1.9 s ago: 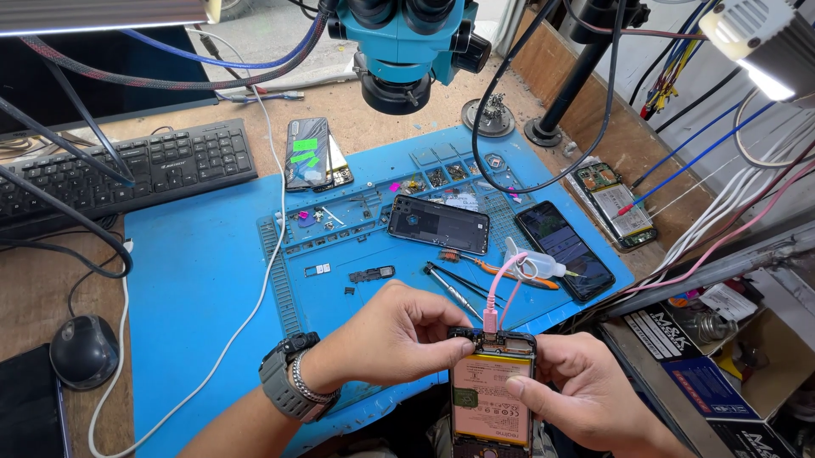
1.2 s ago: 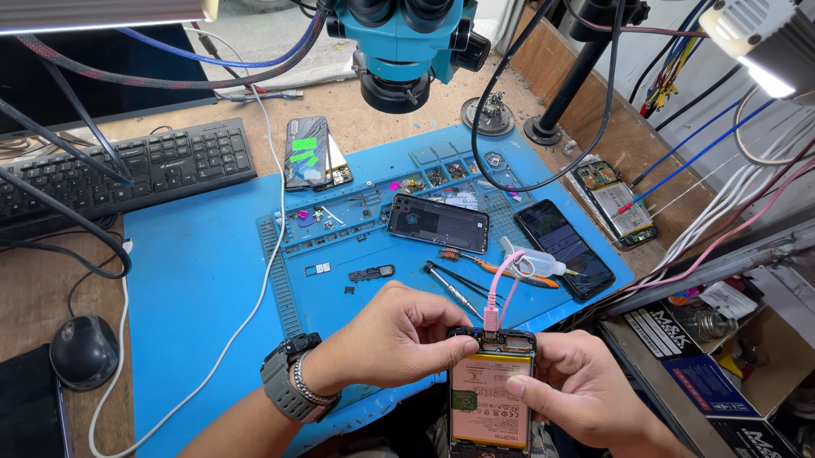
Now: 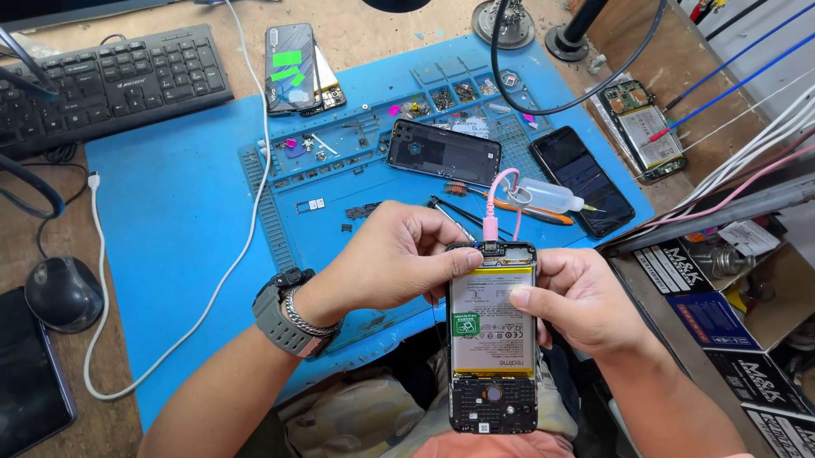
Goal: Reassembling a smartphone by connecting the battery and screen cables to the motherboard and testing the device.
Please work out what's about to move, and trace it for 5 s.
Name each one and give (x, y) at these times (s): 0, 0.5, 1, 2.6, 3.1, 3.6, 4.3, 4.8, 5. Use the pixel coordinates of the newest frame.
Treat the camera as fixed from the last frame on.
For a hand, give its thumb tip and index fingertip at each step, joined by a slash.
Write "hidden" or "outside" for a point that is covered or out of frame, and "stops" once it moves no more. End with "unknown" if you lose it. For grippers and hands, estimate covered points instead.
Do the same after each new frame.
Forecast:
opened smartphone with exposed battery: (492, 336) (492, 336) (493, 337) hidden hidden (519, 285) (457, 275) stops
pink charging cable: (492, 204) (492, 204) (495, 207) hidden hidden (649, 300) (544, 238) stops

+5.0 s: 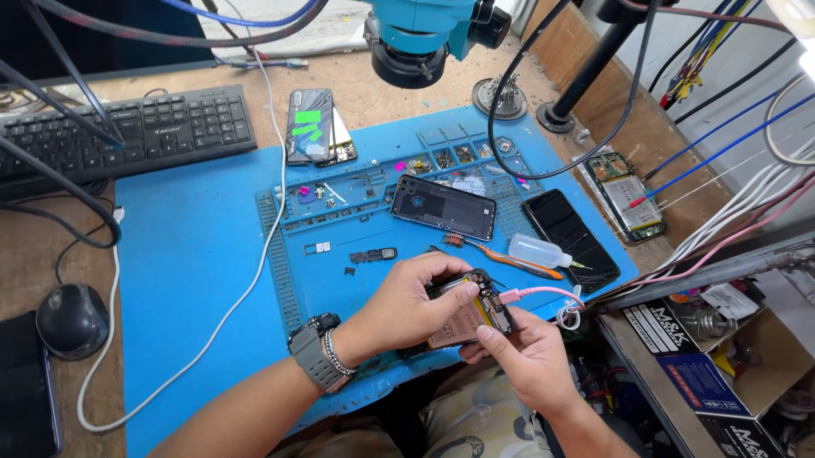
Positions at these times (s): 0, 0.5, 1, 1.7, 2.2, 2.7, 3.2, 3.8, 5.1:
opened smartphone with exposed battery: (456, 318) (533, 297) (534, 344) (472, 279) (454, 306) (452, 306) (443, 294) (467, 288) (472, 290)
pink charging cable: (532, 290) (644, 335) (656, 433) (537, 334) (471, 401) (458, 396) (457, 382) (463, 381) (478, 394)
left hand: (474, 287)/(477, 282) (459, 309)/(475, 259) (470, 310)/(467, 310) (456, 284)/(438, 205) (466, 281)/(444, 227) (471, 286)/(445, 240) (455, 268)/(418, 232) (423, 237)/(452, 226) (432, 248)/(445, 224)
right hand: (482, 329)/(470, 317) (566, 331)/(557, 301) (568, 367)/(568, 350) (520, 369)/(487, 387) (482, 311)/(476, 312) (484, 313)/(484, 311) (476, 307)/(455, 298) (501, 296)/(467, 292) (511, 297)/(482, 281)

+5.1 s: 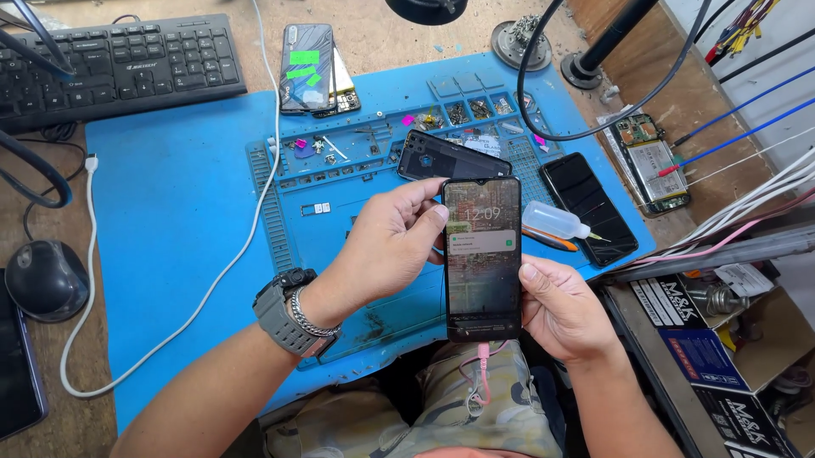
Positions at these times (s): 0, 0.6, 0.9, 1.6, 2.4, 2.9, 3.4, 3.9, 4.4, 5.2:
opened smartphone with exposed battery: (483, 260) (484, 262) (482, 252) (485, 238) (494, 234) (465, 260) (447, 290) (446, 294) stops
pink charging cable: (484, 369) (492, 378) (483, 362) (476, 348) (473, 337) (530, 342) (560, 371) (560, 376) (577, 370) hidden
left hand: (444, 212)/(459, 185) (446, 222)/(447, 185) (479, 240)/(449, 201) (498, 262)/(481, 207) (493, 269)/(483, 211) (473, 310)/(488, 216) (459, 347)/(499, 241) (446, 352)/(498, 249) (449, 357)/(498, 256) (448, 358)/(498, 256)
right hand: (524, 267)/(493, 249) (524, 265)/(494, 245) (522, 260)/(494, 236) (523, 257)/(490, 237) (531, 258)/(497, 234) (513, 351)/(520, 295) (495, 399)/(539, 323) (497, 407)/(539, 334) (493, 403)/(525, 336) (498, 404)/(525, 332)

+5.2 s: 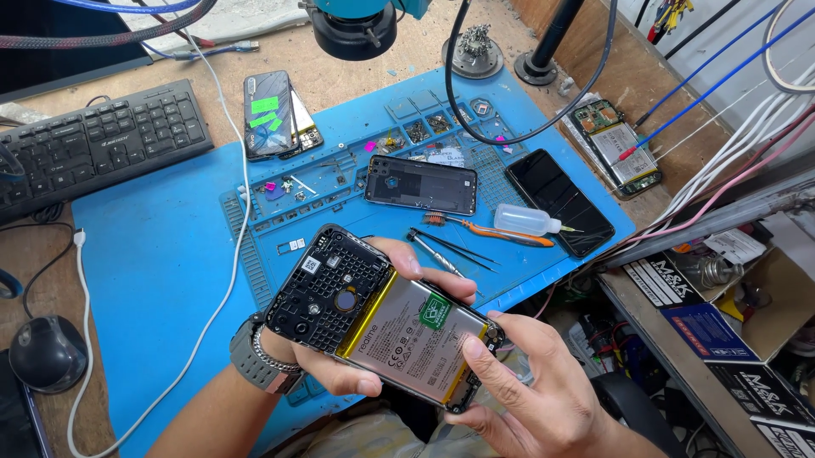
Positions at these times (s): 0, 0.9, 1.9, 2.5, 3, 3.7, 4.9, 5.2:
opened smartphone with exposed battery: (383, 319) (386, 325) (388, 321) (386, 321) (391, 323) (390, 321) (390, 284) (388, 286)
left hand: (373, 385)/(413, 279) (372, 389)/(417, 280) (377, 383)/(422, 273) (375, 385)/(420, 272) (375, 386)/(421, 276) (376, 387)/(421, 274) (352, 259)/(411, 235) (315, 263)/(410, 244)
right hand: (467, 416)/(480, 342) (458, 427)/(496, 348) (460, 429)/(506, 352) (465, 428)/(492, 348) stops

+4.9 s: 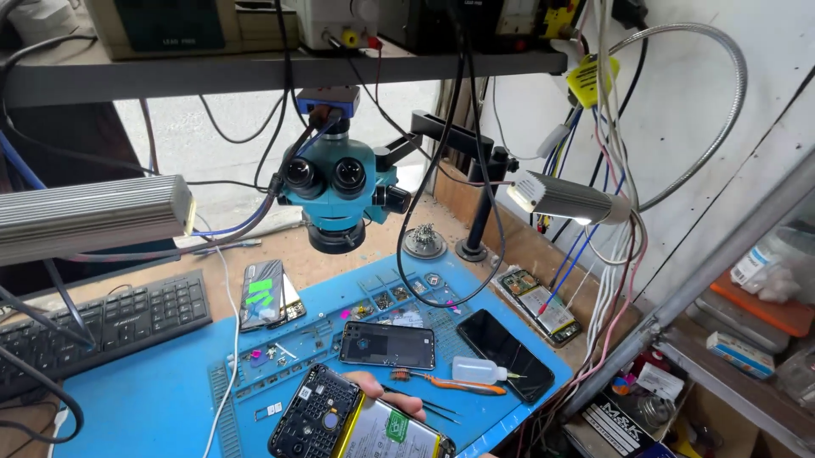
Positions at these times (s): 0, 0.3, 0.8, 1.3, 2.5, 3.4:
opened smartphone with exposed battery: (359, 427) (358, 431) (354, 427) (368, 414) (349, 394) (347, 398)
left hand: (330, 406)/(375, 383) (300, 413)/(375, 392) (302, 417)/(370, 381) (403, 405)/(362, 396) (379, 394)/(351, 377) (377, 395)/(351, 377)

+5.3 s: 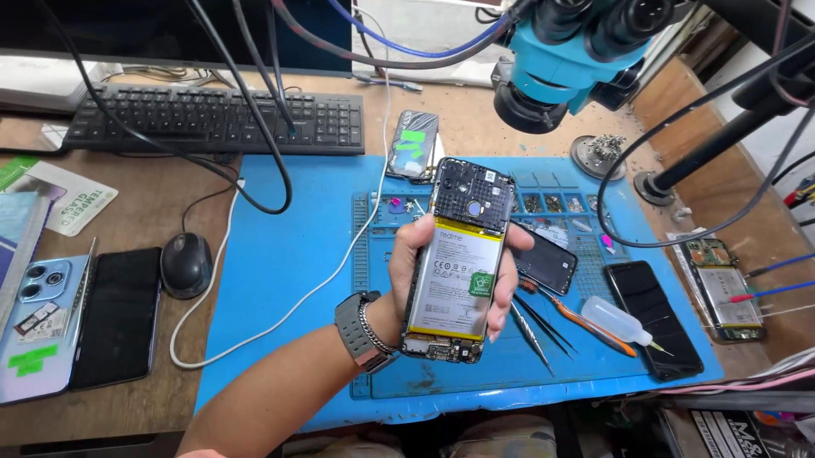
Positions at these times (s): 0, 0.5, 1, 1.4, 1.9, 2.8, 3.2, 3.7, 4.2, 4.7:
opened smartphone with exposed battery: (458, 261) (464, 265) (476, 277) (485, 325) (502, 323) (508, 336) (507, 334) (514, 332) (515, 343) (516, 328)
left hand: (431, 220)/(530, 236) (439, 225)/(540, 240) (454, 243)/(544, 258) (479, 301)/(559, 294) (520, 268)/(554, 279) (527, 278)/(558, 292) (524, 275)/(558, 289) (518, 258)/(510, 287) (513, 260)/(518, 283) (525, 285)/(525, 287)

